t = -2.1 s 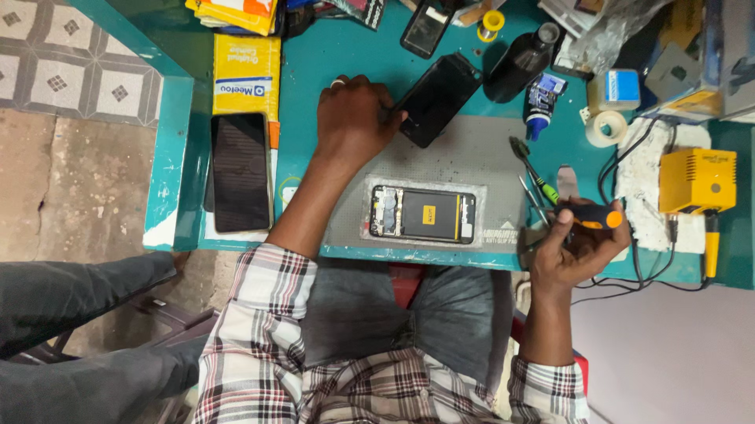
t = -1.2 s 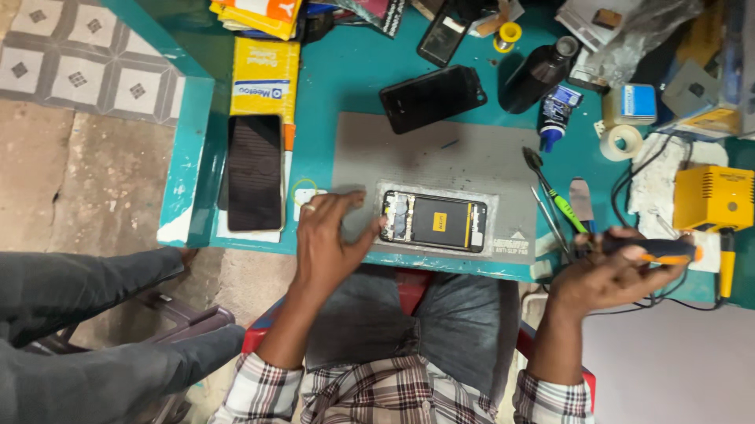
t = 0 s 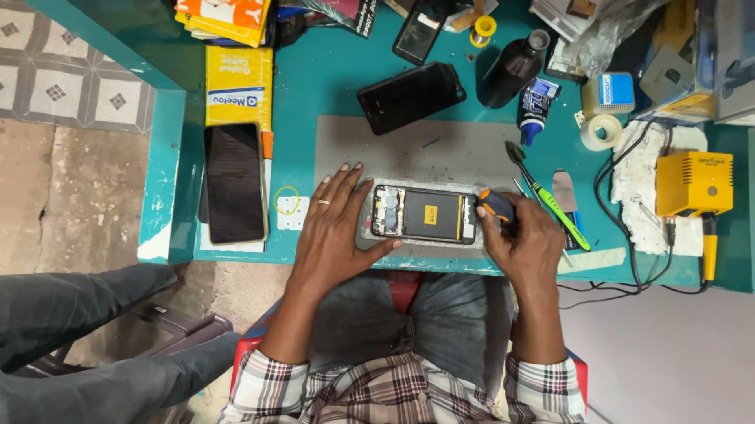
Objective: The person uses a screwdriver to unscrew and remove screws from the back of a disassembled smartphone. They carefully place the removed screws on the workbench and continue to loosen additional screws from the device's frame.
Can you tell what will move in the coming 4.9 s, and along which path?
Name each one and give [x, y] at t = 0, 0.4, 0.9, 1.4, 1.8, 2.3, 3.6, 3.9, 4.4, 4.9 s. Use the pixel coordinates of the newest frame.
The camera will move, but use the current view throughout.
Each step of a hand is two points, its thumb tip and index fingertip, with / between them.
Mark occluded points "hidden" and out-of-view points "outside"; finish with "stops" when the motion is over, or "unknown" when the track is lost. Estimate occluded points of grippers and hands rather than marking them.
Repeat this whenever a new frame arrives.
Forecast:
grey and orange screwdriver: [498, 208] [494, 208] [496, 209] [496, 209] [496, 208] [497, 208] [500, 206] [537, 205] [608, 226] [598, 221]
left hand: [401, 242]/[366, 181] [399, 242]/[358, 171] [401, 241]/[364, 176] [403, 241]/[365, 172] [387, 235]/[380, 186] [388, 235]/[380, 186] [387, 225]/[387, 198] [378, 209]/[382, 180] [437, 169]/[434, 166] [462, 171]/[454, 168]
right hand: [482, 208]/[503, 198] [479, 211]/[502, 199] [480, 210]/[502, 199] [480, 209]/[501, 197] [480, 209]/[503, 195] [480, 211]/[503, 198] [484, 209]/[506, 197] [520, 206]/[542, 195] [605, 219]/[630, 211] [596, 215]/[623, 205]

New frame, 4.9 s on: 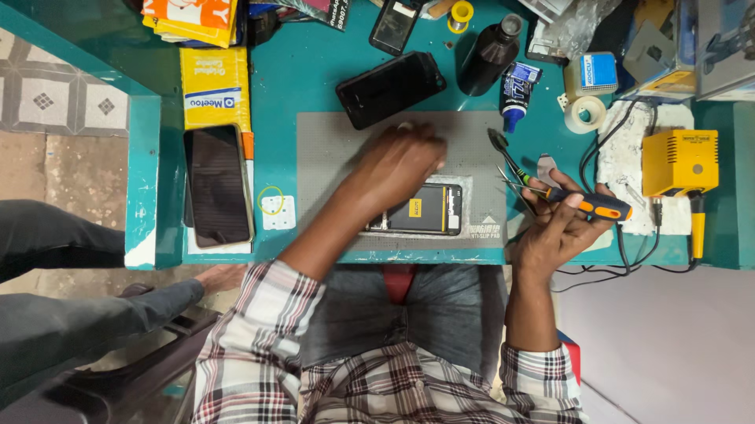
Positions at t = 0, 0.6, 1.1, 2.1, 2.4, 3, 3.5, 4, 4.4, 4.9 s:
grey and orange screwdriver: [580, 203] [578, 200] [578, 200] [576, 196] [522, 177] [458, 182] [455, 174] [413, 173] [389, 180] [388, 179]
left hand: [439, 161]/[431, 159] [462, 159]/[456, 159] [455, 146]/[453, 152] [422, 150]/[401, 144] [356, 194]/[330, 188] [364, 208]/[343, 200] [375, 210]/[345, 196] [379, 194]/[362, 161] [368, 203]/[356, 160] [370, 201]/[356, 160]
right hand: [577, 197]/[605, 185] [574, 196]/[602, 183] [574, 197]/[602, 182] [556, 183]/[609, 173] [502, 175]/[594, 162] [435, 186]/[517, 161] [429, 185]/[510, 150] [401, 190]/[432, 160] [386, 191]/[395, 168] [384, 191]/[393, 169]

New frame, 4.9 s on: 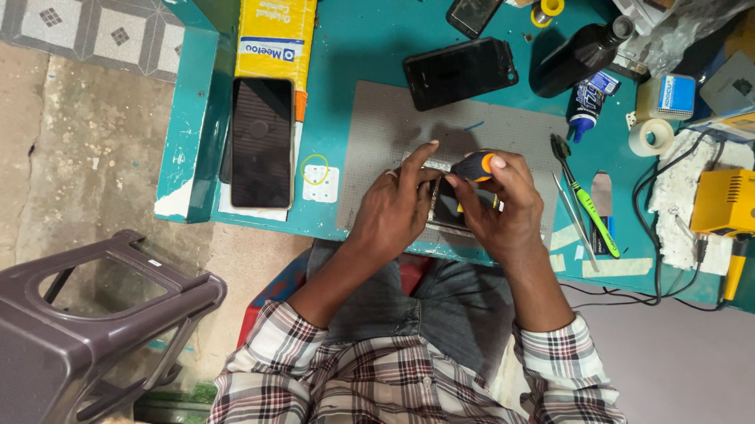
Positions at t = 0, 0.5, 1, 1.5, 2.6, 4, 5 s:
grey and orange screwdriver: [471, 167] [471, 150] [471, 150] [469, 153] [472, 149] [457, 152] [472, 147]
left hand: [426, 186]/[429, 140] [417, 180]/[425, 126] [415, 186]/[426, 133] [414, 187]/[424, 132] [431, 207]/[424, 161] [426, 205]/[416, 174] [430, 206]/[419, 169]
right hand: [452, 179]/[495, 157] [454, 166]/[495, 134] [452, 167]/[493, 133] [450, 169]/[488, 137] [446, 153]/[490, 136] [419, 144]/[459, 140] [439, 156]/[484, 138]

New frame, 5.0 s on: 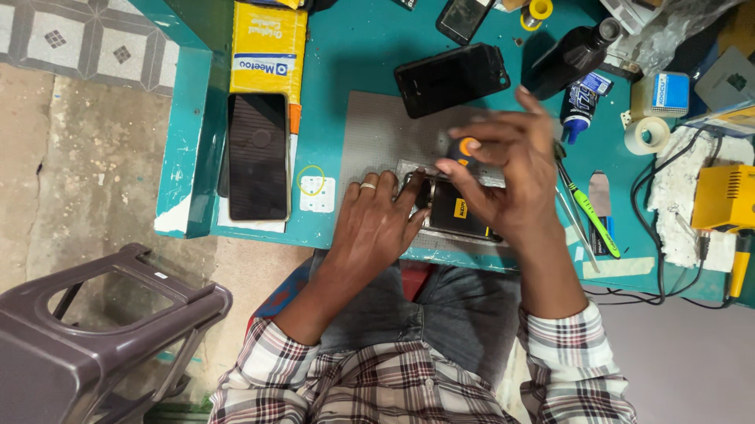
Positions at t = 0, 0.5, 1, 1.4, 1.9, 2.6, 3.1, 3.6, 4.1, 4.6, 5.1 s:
grey and orange screwdriver: [461, 153] [462, 156] [462, 156] [458, 154] [463, 154] [465, 156] [459, 155] [460, 148] [465, 150] [458, 150] [618, 180]
right hand: [430, 163]/[473, 145] [442, 162]/[480, 150] [434, 159]/[477, 149] [458, 159]/[482, 155] [461, 159]/[485, 153] [456, 164]/[482, 156] [436, 167]/[471, 151] [456, 153]/[472, 155] [446, 157]/[481, 154] [454, 161]/[476, 152] [666, 200]/[686, 192]

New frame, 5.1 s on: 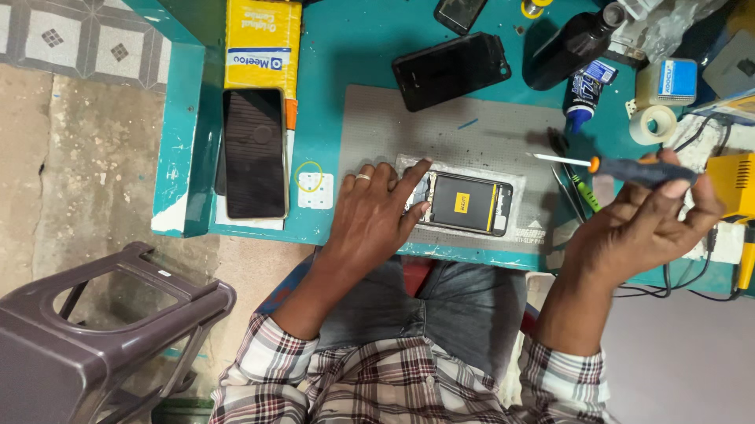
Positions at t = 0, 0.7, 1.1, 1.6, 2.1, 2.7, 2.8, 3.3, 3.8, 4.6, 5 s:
grey and orange screwdriver: [623, 170] [624, 207] [619, 207] [619, 209] [579, 187] [533, 164] [536, 145] [522, 132] [467, 144] [448, 153] [443, 146]
left hand: [426, 206]/[421, 163] [494, 152]/[493, 149] [511, 152]/[508, 154] [508, 155]/[507, 143] [428, 159]/[397, 142] [414, 170]/[385, 147] [418, 173]/[387, 148] [415, 163]/[382, 140] [419, 174]/[400, 125] [402, 180]/[396, 128] [416, 189]/[392, 122]
right hand: [673, 190]/[695, 181] [667, 237]/[676, 234] [660, 235]/[671, 232] [658, 235]/[672, 233] [622, 212]/[665, 200] [568, 181]/[622, 151] [541, 172]/[621, 132] [507, 145]/[594, 112] [447, 160]/[491, 122] [431, 169]/[459, 137] [435, 170]/[452, 130]

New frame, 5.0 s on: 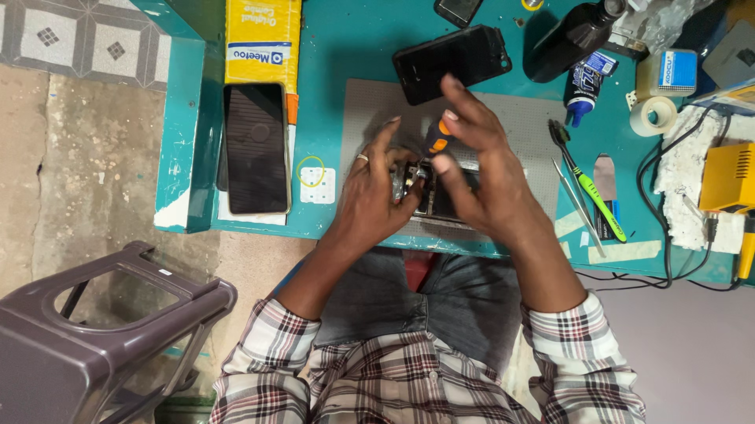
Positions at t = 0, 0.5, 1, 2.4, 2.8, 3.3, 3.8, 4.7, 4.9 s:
grey and orange screwdriver: [439, 138] [438, 138] [437, 142] [432, 136] [429, 134] [430, 135] [423, 146] [461, 132] [543, 134]
left hand: [414, 184]/[389, 117] [416, 192]/[408, 178] [417, 191]/[407, 180] [414, 189]/[408, 182] [414, 189]/[408, 183] [414, 189]/[405, 191] [413, 190]/[411, 180] [419, 189]/[412, 182] [421, 187]/[411, 168]
right hand: [432, 163]/[447, 122] [415, 156]/[449, 123] [404, 159]/[440, 132] [415, 153]/[439, 127] [412, 149]/[440, 130] [414, 152]/[443, 130] [409, 163]/[430, 143] [440, 149]/[481, 121] [524, 140]/[593, 127]

